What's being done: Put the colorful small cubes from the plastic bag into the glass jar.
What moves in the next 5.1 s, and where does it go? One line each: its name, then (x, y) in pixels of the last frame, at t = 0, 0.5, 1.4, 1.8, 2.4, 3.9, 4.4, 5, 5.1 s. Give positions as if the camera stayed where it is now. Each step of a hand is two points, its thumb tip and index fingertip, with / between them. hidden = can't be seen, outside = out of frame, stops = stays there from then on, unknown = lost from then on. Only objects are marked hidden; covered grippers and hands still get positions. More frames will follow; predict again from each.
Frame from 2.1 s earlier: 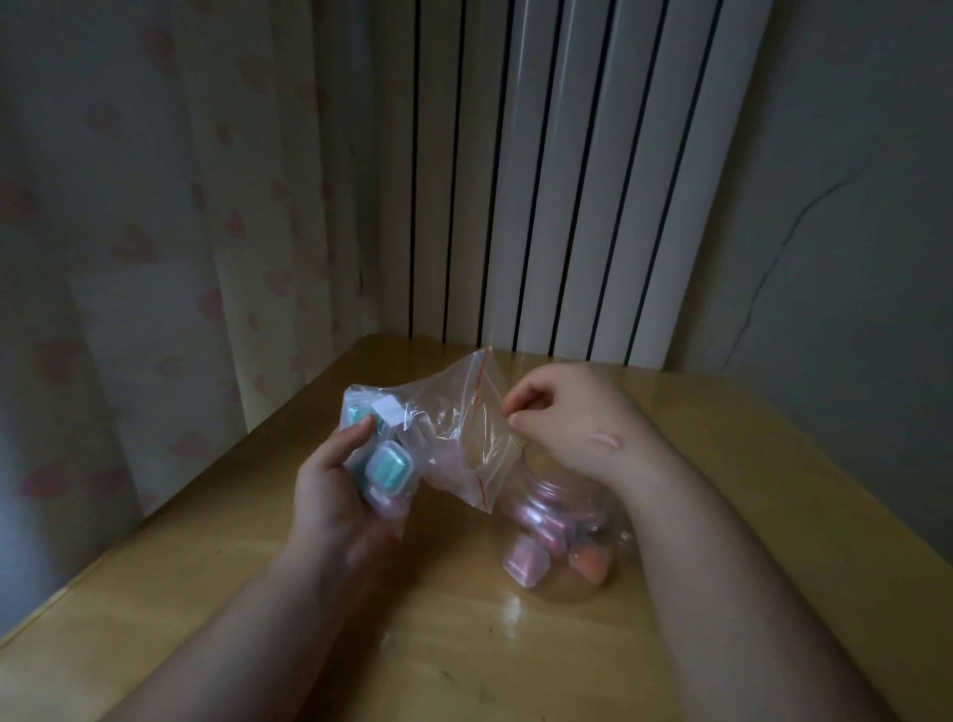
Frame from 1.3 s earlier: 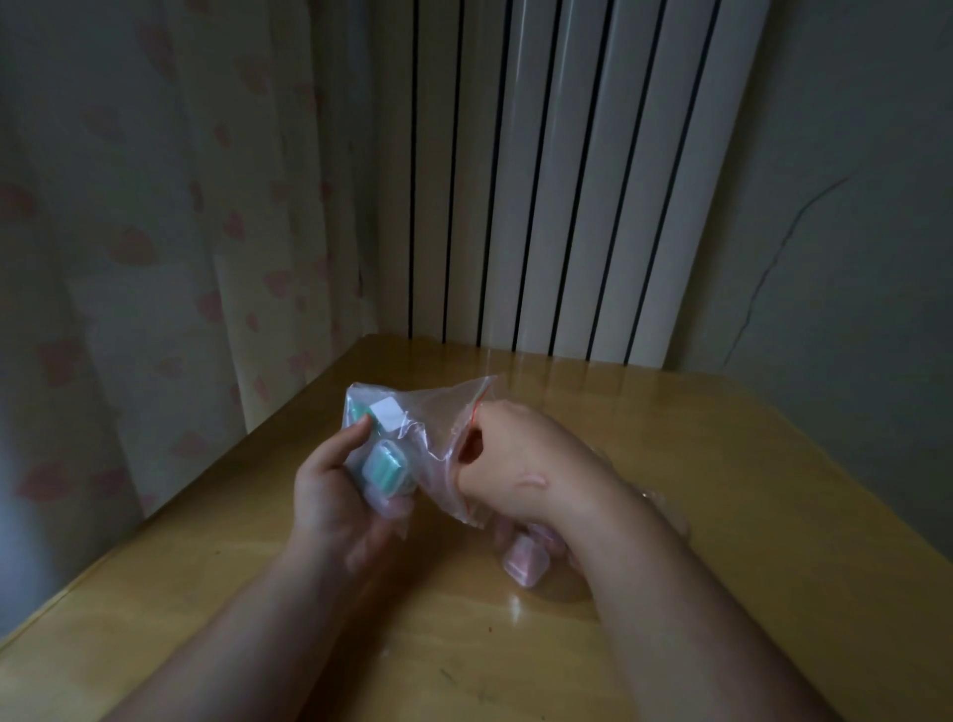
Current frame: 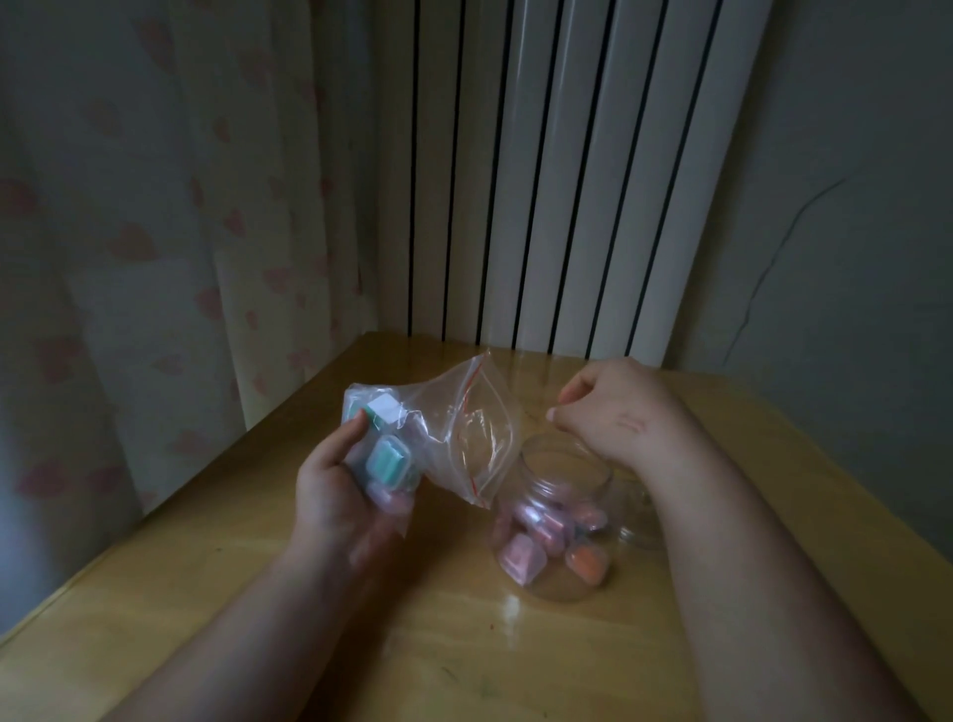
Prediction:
clear plastic zip bag: (432, 435) (425, 440) (435, 430) (434, 419) (441, 416) (439, 426) (448, 430) (435, 440) (434, 443)
green cube in clear case: (362, 411) (380, 414) (442, 412) (546, 399) (572, 535) stops
purple cube in clear case: hidden hidden hidden (380, 417) (389, 420) (533, 380) (558, 478) hidden hidden
teal cube in clear case: (389, 462) (394, 469) (395, 472) (377, 461) (386, 466) (392, 473) (401, 479) (410, 489) (411, 493)
left hand: (379, 414)/(407, 402) (379, 403)/(414, 397) (403, 428)/(398, 388) (374, 417)/(377, 394) (379, 414)/(391, 401) (401, 432)/(400, 394) (406, 433)/(405, 401) (419, 438)/(419, 396) (426, 443)/(424, 398)
right hand: (545, 408)/(549, 412) (446, 428)/(418, 399) (469, 406)/(463, 398) (567, 374)/(566, 373) (532, 381)/(522, 377) (542, 374)/(532, 366) (558, 412)/(545, 400) (447, 423)/(436, 402) (439, 424)/(434, 405)

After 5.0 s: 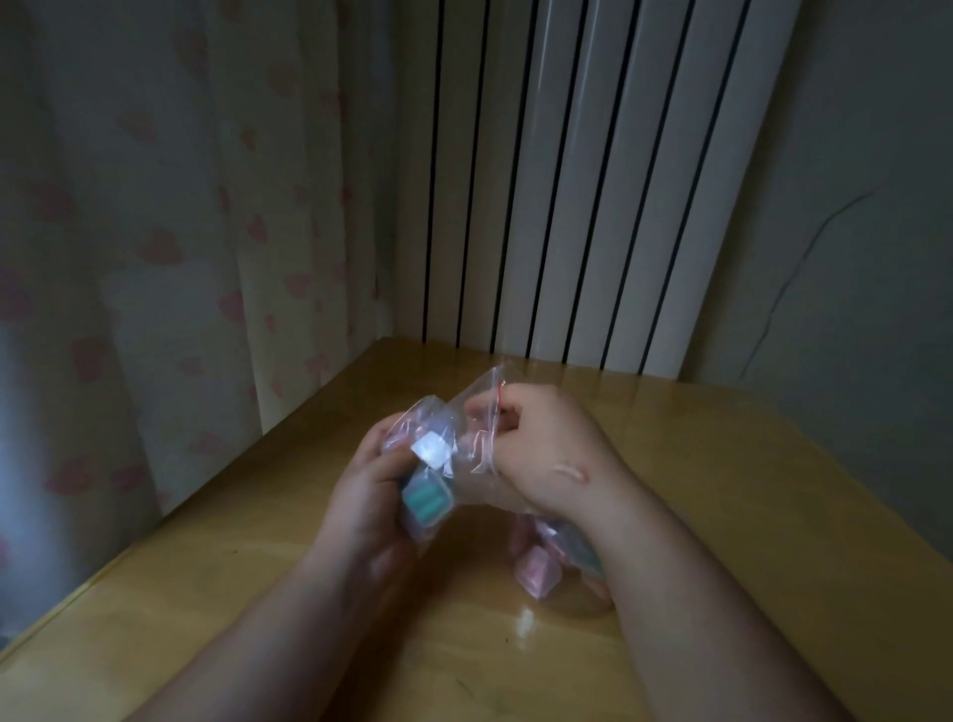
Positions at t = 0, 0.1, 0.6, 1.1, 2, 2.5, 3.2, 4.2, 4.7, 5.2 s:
clear plastic zip bag: (453, 450) (452, 453) (453, 461) (466, 442) (447, 446) (447, 466) (448, 480) (453, 453) (453, 445) (431, 455)
blue cube in clear case: (438, 423) (439, 423) (466, 441) (579, 415) (537, 530) stops
teal cube in clear case: hidden hidden hidden hidden hidden hidden hidden (543, 419) (564, 491) (564, 491)
teal cube in clear case: (427, 499) (429, 502) (431, 510) (416, 492) (410, 491) (420, 502) (425, 514) (406, 485) stops
left hand: (437, 448)/(438, 406) (444, 453)/(443, 408) (450, 457)/(451, 416) (422, 444)/(425, 413) (404, 437)/(431, 433) (403, 427)/(420, 423) (425, 434)/(415, 415) (386, 432)/(406, 442) (387, 429)/(411, 437) (376, 427)/(397, 431)
right hand: (466, 434)/(455, 413) (458, 434)/(453, 415) (475, 440)/(468, 412) (585, 417)/(585, 401) (484, 434)/(459, 438) (457, 470)/(433, 461) (470, 504)/(434, 488) (535, 403)/(539, 410) (570, 417)/(562, 421) (473, 444)/(444, 449)

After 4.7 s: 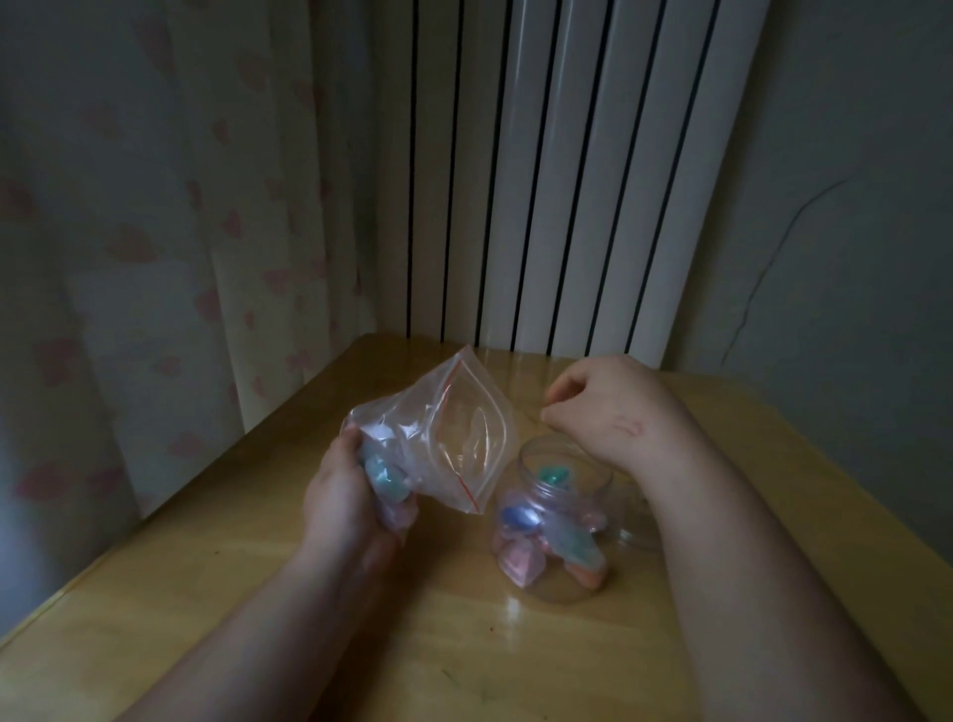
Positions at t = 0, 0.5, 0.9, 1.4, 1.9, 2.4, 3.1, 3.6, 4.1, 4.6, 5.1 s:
clear plastic zip bag: (435, 438) (413, 449) (406, 477) (420, 452) (439, 437) (433, 432) (426, 451) (411, 473) (423, 473) (442, 459) (441, 462)
teal cube in clear case: hidden hidden hidden hidden (534, 395) (571, 443) (575, 465) (578, 482) stops
teal cube in clear case: (387, 476) (390, 474) (391, 474) (392, 473) (393, 472) (388, 472) (390, 467) (407, 455) (425, 442) (573, 425) (583, 538)
left hand: (368, 423)/(392, 431) (357, 422)/(379, 425) (398, 411)/(391, 425) (389, 406)/(399, 407) (378, 406)/(414, 406) (360, 412)/(392, 408) (393, 428)/(416, 407) (355, 390)/(409, 408) (407, 432)/(400, 406) (374, 418)/(412, 414) (371, 424)/(403, 427)
right hand: (550, 406)/(542, 410) (453, 435)/(424, 442) (393, 482)/(427, 500) (409, 449)/(436, 433) (537, 385)/(519, 366) (573, 427)/(568, 424) (463, 431)/(426, 436) (407, 442)/(392, 424) (424, 455)/(406, 423) (570, 418)/(563, 399) (503, 436)/(487, 439)

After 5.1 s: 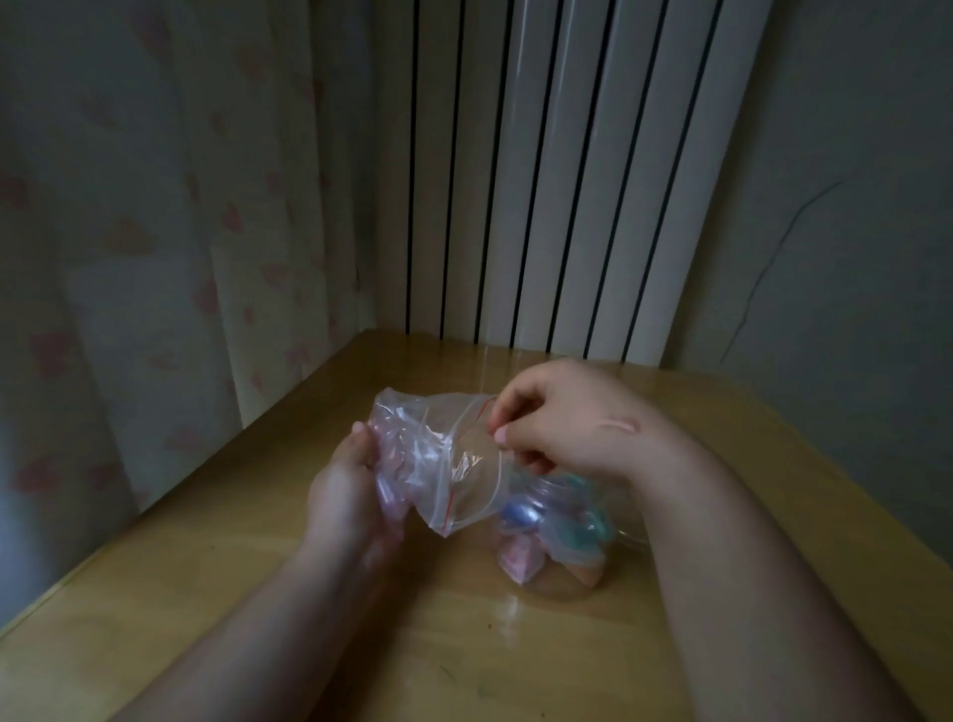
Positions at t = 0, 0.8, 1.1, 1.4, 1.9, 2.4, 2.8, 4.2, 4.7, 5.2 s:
clear plastic zip bag: (439, 459) (418, 457) (421, 453) (425, 440) (438, 437) (424, 443) (418, 474) (418, 473) (415, 486) (432, 455)
pink cube in clear case: hidden hidden hidden (463, 408) (555, 420) hidden hidden hidden hidden hidden
left hand: (369, 419)/(401, 424) (397, 430)/(415, 414) (415, 446)/(425, 431) (404, 447)/(407, 430) (398, 445)/(404, 429) (378, 432)/(404, 415) (378, 444)/(398, 422) (414, 446)/(412, 408) (409, 426)/(415, 408) (406, 445)/(404, 422)
right hand: (501, 433)/(485, 435) (430, 438)/(410, 429) (439, 433)/(423, 412) (462, 402)/(452, 411) (558, 425)/(553, 420) (467, 436)/(436, 444) (431, 472)/(421, 480) unknown

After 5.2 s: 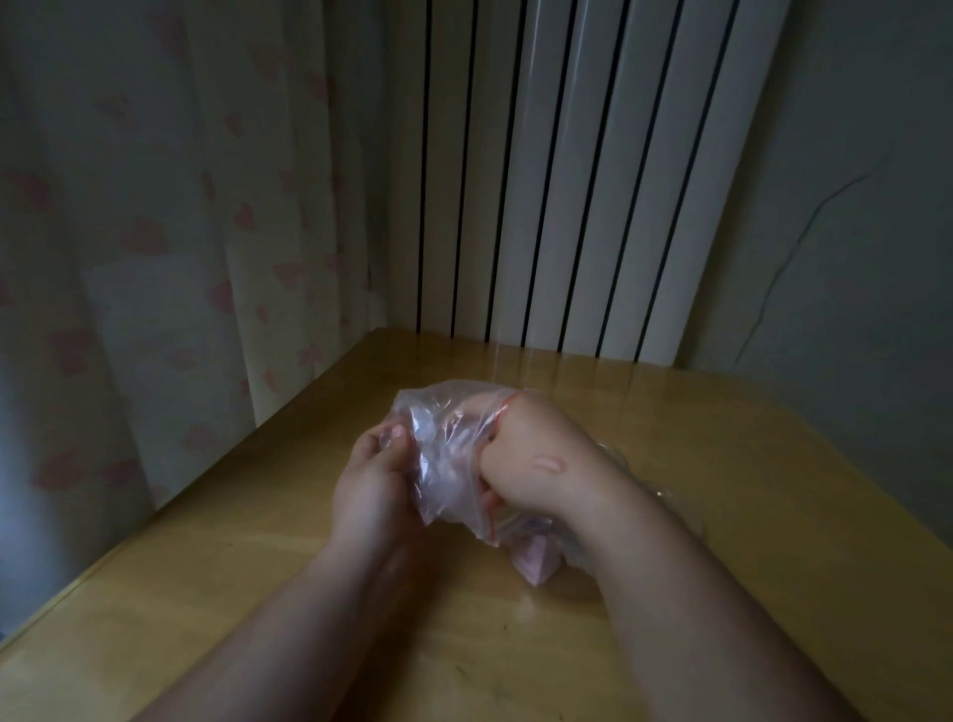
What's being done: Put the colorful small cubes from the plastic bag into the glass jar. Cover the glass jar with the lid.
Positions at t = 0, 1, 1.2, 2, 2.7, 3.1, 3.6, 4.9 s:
clear plastic zip bag: (447, 454) (455, 437) (449, 431) (457, 454) (445, 418) (449, 415) (464, 395) (460, 495)
pink cube in clear case: hidden (405, 454) (407, 446) (488, 440) (569, 434) (558, 471) stops
left hand: (421, 444)/(418, 421) (407, 439)/(416, 427) (403, 427)/(409, 421) (441, 449)/(449, 438) (391, 441)/(400, 434) (392, 440)/(398, 431) (415, 443)/(394, 424) (485, 459)/(465, 423)
right hand: (474, 453)/(454, 445) (561, 413)/(563, 400) (522, 417)/(500, 422) (480, 427)/(460, 413) (562, 433)/(555, 420) (535, 386)/(528, 392) (533, 393)/(545, 346) (666, 479)/(643, 463)

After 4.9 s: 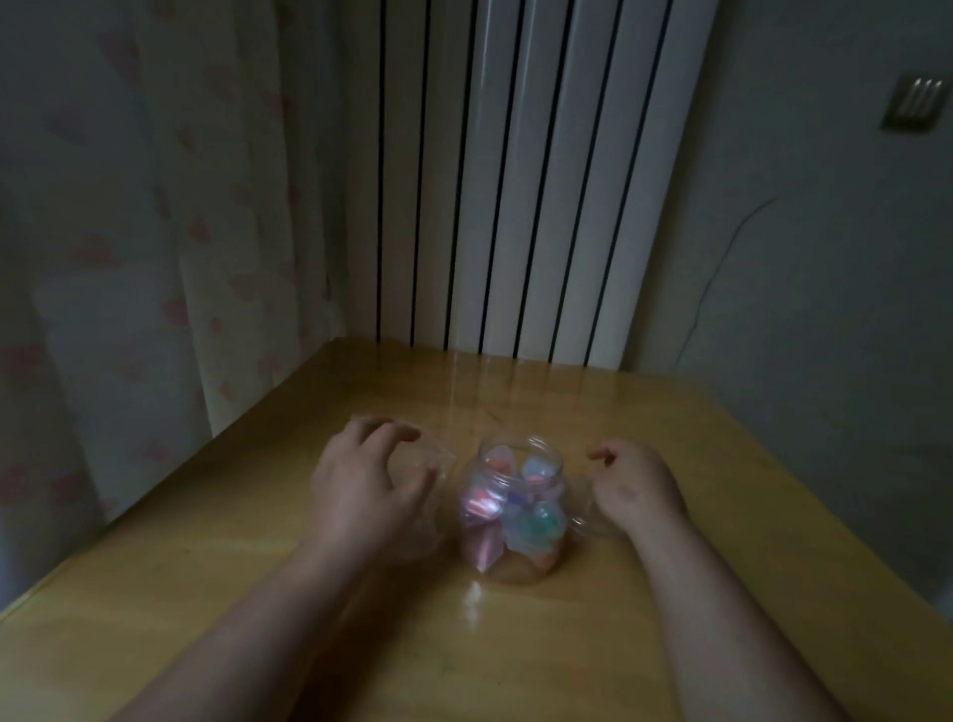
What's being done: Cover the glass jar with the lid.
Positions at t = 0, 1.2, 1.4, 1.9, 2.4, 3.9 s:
clear plastic zip bag: (412, 491) (384, 473) stops
clear round jar lid: (593, 508) (561, 468) (552, 462) (550, 470) (553, 421) (510, 447)
clear glass jar: (514, 509) (504, 491) (502, 489) (502, 486) (507, 494) (509, 501)
left hand: (435, 458)/(417, 425) (527, 489)/(471, 426) (527, 487)/(469, 425) (526, 488)/(476, 426) (538, 522)/(480, 428) (543, 530)/(496, 447)
right hand: (601, 470)/(583, 457) (581, 479)/(566, 458) (555, 475)/(548, 436) (546, 470)/(551, 457) (559, 418)/(573, 396) (490, 431)/(513, 410)

